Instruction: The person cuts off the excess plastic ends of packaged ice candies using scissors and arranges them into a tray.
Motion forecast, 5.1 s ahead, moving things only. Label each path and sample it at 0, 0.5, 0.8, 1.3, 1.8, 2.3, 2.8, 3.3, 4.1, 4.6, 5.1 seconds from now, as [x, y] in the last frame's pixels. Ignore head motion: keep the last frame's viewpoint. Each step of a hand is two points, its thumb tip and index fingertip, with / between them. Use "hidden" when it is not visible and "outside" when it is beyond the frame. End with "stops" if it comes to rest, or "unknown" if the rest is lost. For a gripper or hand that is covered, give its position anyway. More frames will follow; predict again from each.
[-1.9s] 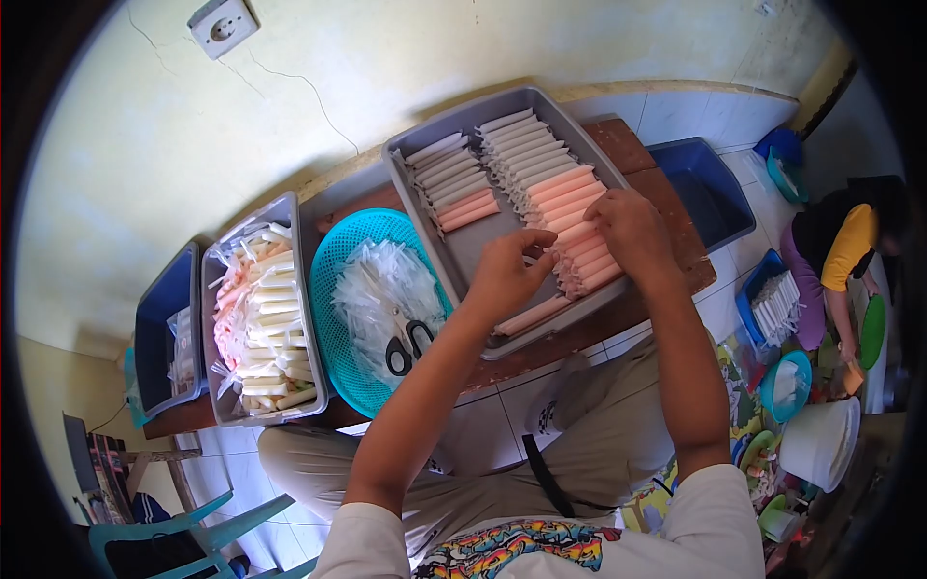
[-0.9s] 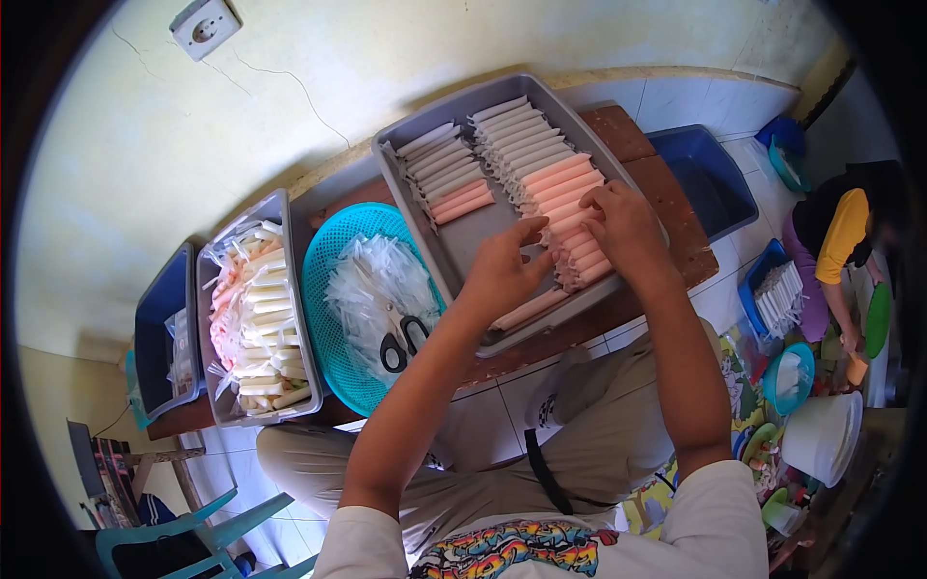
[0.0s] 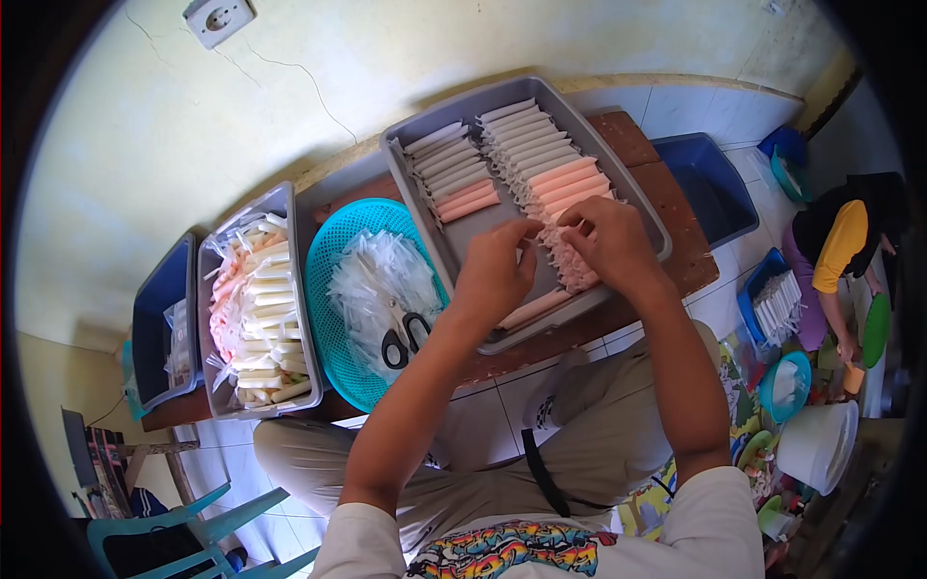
black-handled scissors: [395, 317] [395, 317] [395, 317] [395, 317] [395, 317] [395, 317] [395, 317] [387, 319] [395, 303] [378, 314] [374, 315]
pink ice candy: [533, 305] [533, 305] [533, 303] [534, 305] [522, 270] [488, 246] [381, 260] [318, 279] [309, 276] [265, 280] [294, 295]
left hand: [532, 250]/[537, 227] [506, 303]/[506, 305] [512, 302]/[505, 308] [517, 309]/[505, 309] [513, 272]/[508, 258] [485, 242]/[474, 228] [386, 255]/[380, 235] [333, 282]/[322, 263] [326, 283]/[313, 260] [282, 287]/[266, 266] [307, 299]/[298, 274]
right hand: [572, 232]/[570, 217] [544, 280]/[543, 277] [545, 293]/[550, 297] [545, 289]/[547, 292] [547, 275]/[541, 268] [503, 274]/[505, 258] [402, 290]/[399, 262] [389, 356]/[380, 307] [399, 347]/[398, 285] [371, 384]/[362, 290] [365, 384]/[351, 292]

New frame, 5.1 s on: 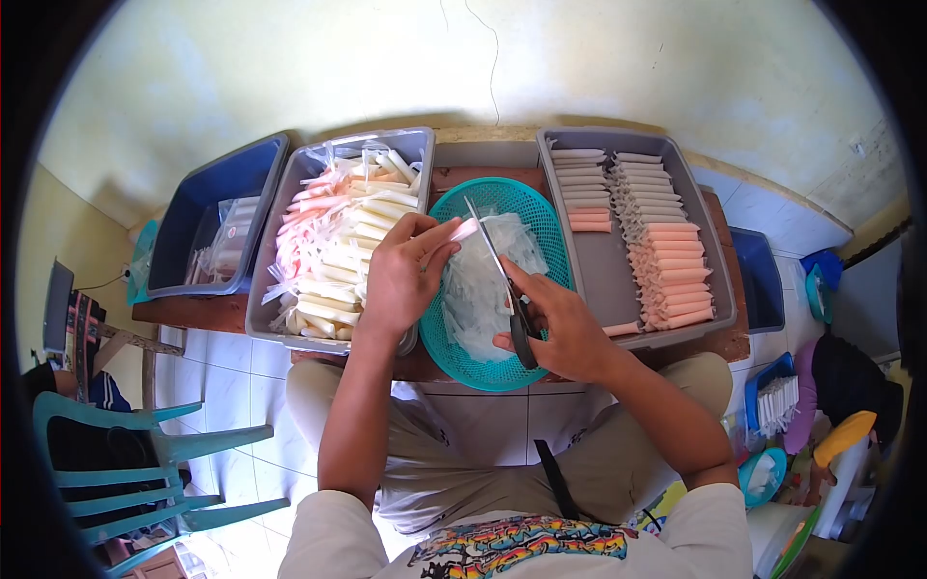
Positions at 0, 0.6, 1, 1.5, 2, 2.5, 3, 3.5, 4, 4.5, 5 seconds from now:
black-handled scissors: [508, 287] [508, 289] [506, 291] [498, 292] [490, 293] [488, 300] [506, 301] stops
pink ice candy: [455, 236] [456, 244] [453, 246] [447, 240] [466, 244] [485, 260] [508, 269] [622, 269] [710, 268] [717, 284] [708, 288]
left hand: [452, 245]/[457, 218] [453, 254]/[463, 227] [449, 257]/[461, 231] [447, 248]/[451, 223] [466, 257]/[468, 235] [484, 263]/[483, 247] [494, 271]/[492, 248] [583, 267]/[576, 244] [680, 263]/[669, 249] [676, 290]/[676, 271] [660, 300]/[671, 284]
right hand: [493, 347]/[504, 257] [490, 339]/[506, 256] [487, 334]/[503, 268] [481, 338]/[498, 268] [494, 322]/[495, 267] [495, 323]/[496, 272] [501, 341]/[503, 301] [641, 297]/[645, 275] [696, 277]/[704, 263] [711, 287]/[713, 279] [705, 283]/[701, 280]

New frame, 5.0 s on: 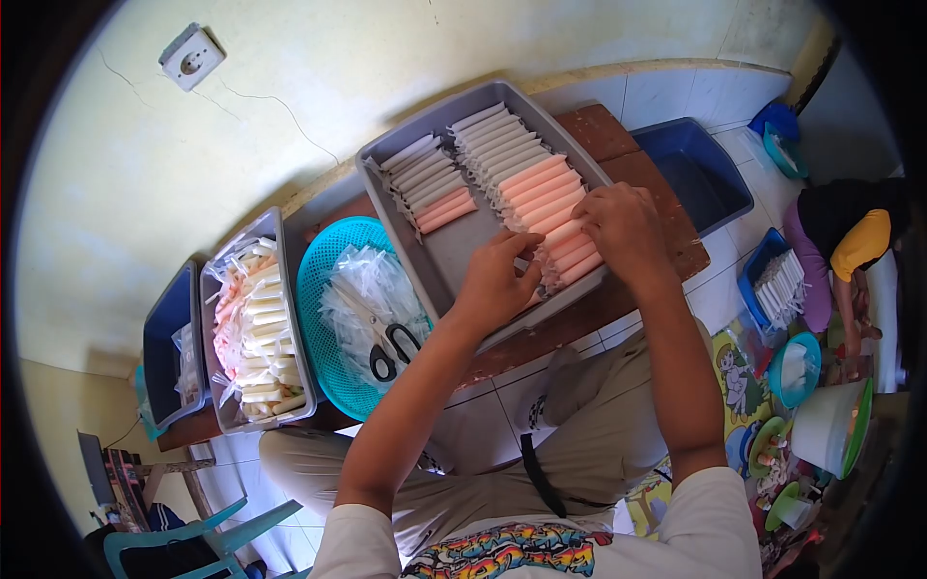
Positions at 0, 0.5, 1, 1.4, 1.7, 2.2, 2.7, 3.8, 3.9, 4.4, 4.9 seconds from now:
pink ice candy: [530, 303] [530, 303] [530, 303] [530, 303] [530, 303] [510, 311] [512, 304] [479, 267] [472, 265] [405, 269] [315, 294]
left hand: [534, 263]/[542, 238] [514, 272]/[538, 238] [513, 276]/[536, 238] [482, 272]/[509, 254] [471, 281]/[491, 267] [495, 307]/[482, 311] [487, 315]/[484, 312] [465, 267]/[465, 248] [458, 263]/[457, 241] [401, 272]/[392, 243] [313, 295]/[304, 273]
right hand: [584, 217]/[581, 216] [583, 218]/[581, 214] [583, 221]/[581, 211] [554, 238]/[549, 224] [521, 273]/[513, 257] [518, 300]/[516, 297] [519, 304]/[518, 299] [501, 289]/[498, 267] [490, 290]/[491, 270] [411, 308]/[416, 288] [369, 320]/[362, 297]

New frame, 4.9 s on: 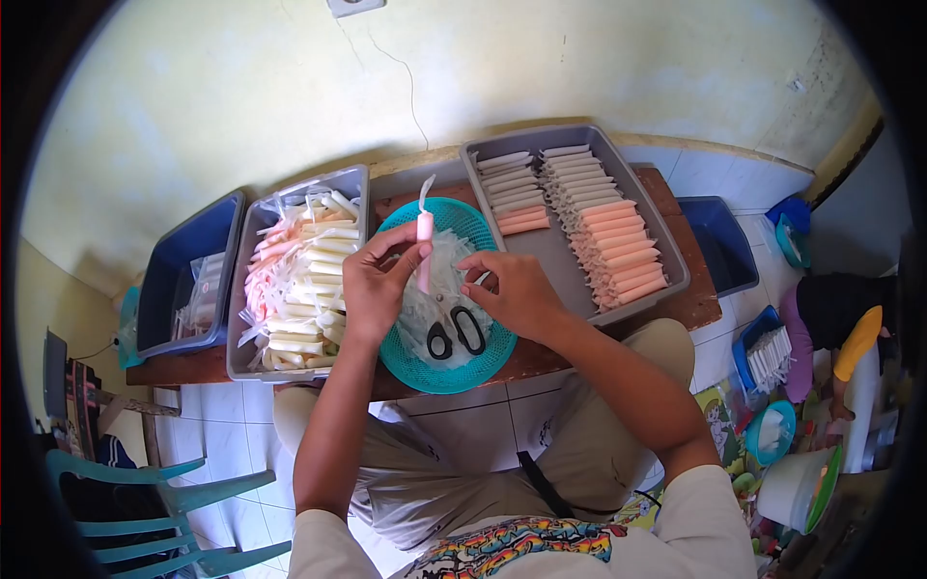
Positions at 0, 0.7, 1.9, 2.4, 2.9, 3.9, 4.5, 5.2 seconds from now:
black-handled scissors: [445, 310] [437, 307] [434, 294] [438, 288] [440, 289] [441, 300] [432, 302] [439, 312]
pink ice candy: [424, 249] [395, 254] [358, 243] [384, 253] [385, 256] [384, 260] [377, 257] [398, 266]
left hand: [425, 248]/[420, 226] [401, 265]/[396, 242] [361, 253]/[354, 231] [380, 263]/[381, 238] [382, 268]/[389, 243] [379, 270]/[388, 248] [383, 264]/[375, 230] [392, 271]/[374, 251]
right hand: [465, 289]/[462, 267] [443, 342]/[448, 293] [440, 348]/[429, 278] [437, 343]/[433, 263] [436, 346]/[438, 269] [427, 339]/[438, 283] [442, 329]/[436, 286] [448, 337]/[448, 290]

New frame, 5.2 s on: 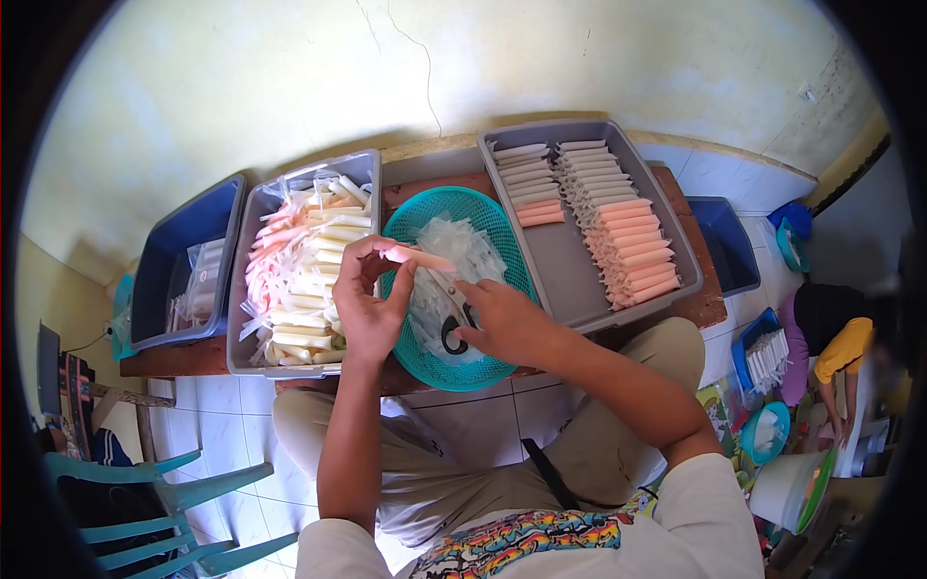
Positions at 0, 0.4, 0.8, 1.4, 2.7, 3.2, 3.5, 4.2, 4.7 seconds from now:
pink ice candy: [422, 259] [543, 249] [640, 246] [639, 260] [640, 268] [646, 266] [649, 251] stops
left hand: [412, 264]/[394, 242] [530, 262]/[513, 239] [637, 246]/[624, 228] [638, 261]/[624, 248] [619, 279]/[626, 268] [621, 277]/[626, 265] [610, 252]/[612, 241] [539, 213]/[540, 214] [542, 215]/[536, 219]
right hand: [465, 333]/[465, 283] [592, 248]/[589, 213] [665, 255]/[664, 239] [668, 264]/[668, 254] [665, 262]/[666, 258] [672, 261]/[670, 252] [656, 249]/[657, 231] [570, 205]/[565, 207] [560, 213]/[562, 216]

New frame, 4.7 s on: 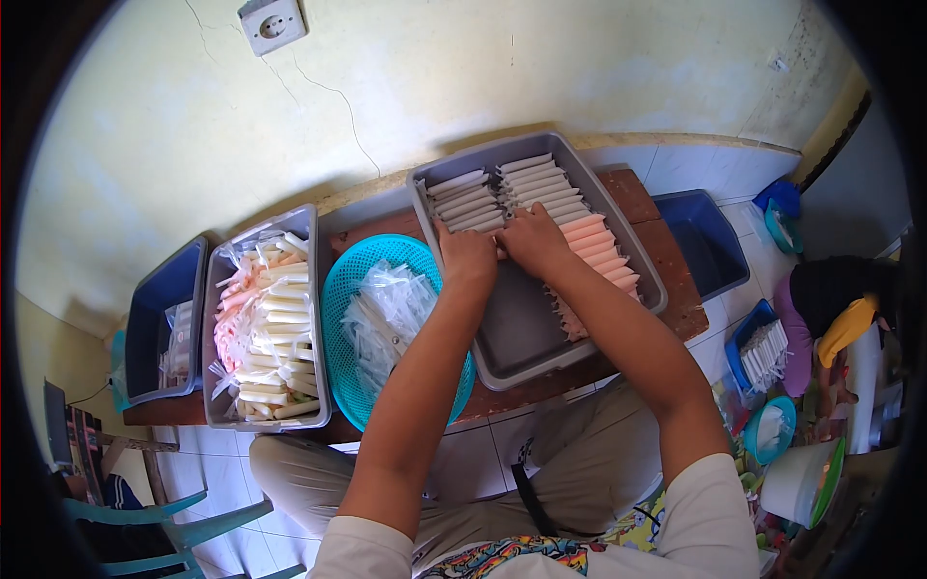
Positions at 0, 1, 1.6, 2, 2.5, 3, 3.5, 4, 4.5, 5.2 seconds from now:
black-handled scissors: [391, 339] [391, 339] [391, 339] [391, 339] [391, 339] [391, 339] [406, 358] [391, 356] [392, 343] [394, 335]
pink ice candy: [500, 248] [525, 240] [497, 268] [408, 289] [365, 305] [346, 307] [362, 303] [328, 302] [301, 306] [336, 315]
left hand: [486, 247]/[481, 251] [493, 249]/[502, 240] [474, 266]/[476, 240] [417, 286]/[389, 248] [361, 309]/[339, 273] [351, 313]/[342, 292] [366, 316]/[361, 298] [336, 315]/[320, 294] [304, 316]/[291, 296] [330, 326]/[330, 308]
right hand: [505, 242]/[509, 244] [545, 240]/[545, 231] [512, 281]/[505, 267] [419, 311]/[407, 292] [371, 329]/[366, 312] [390, 369]/[395, 341] [402, 390]/[411, 351] [401, 397]/[397, 348] [395, 406]/[390, 331] [399, 392]/[391, 324]

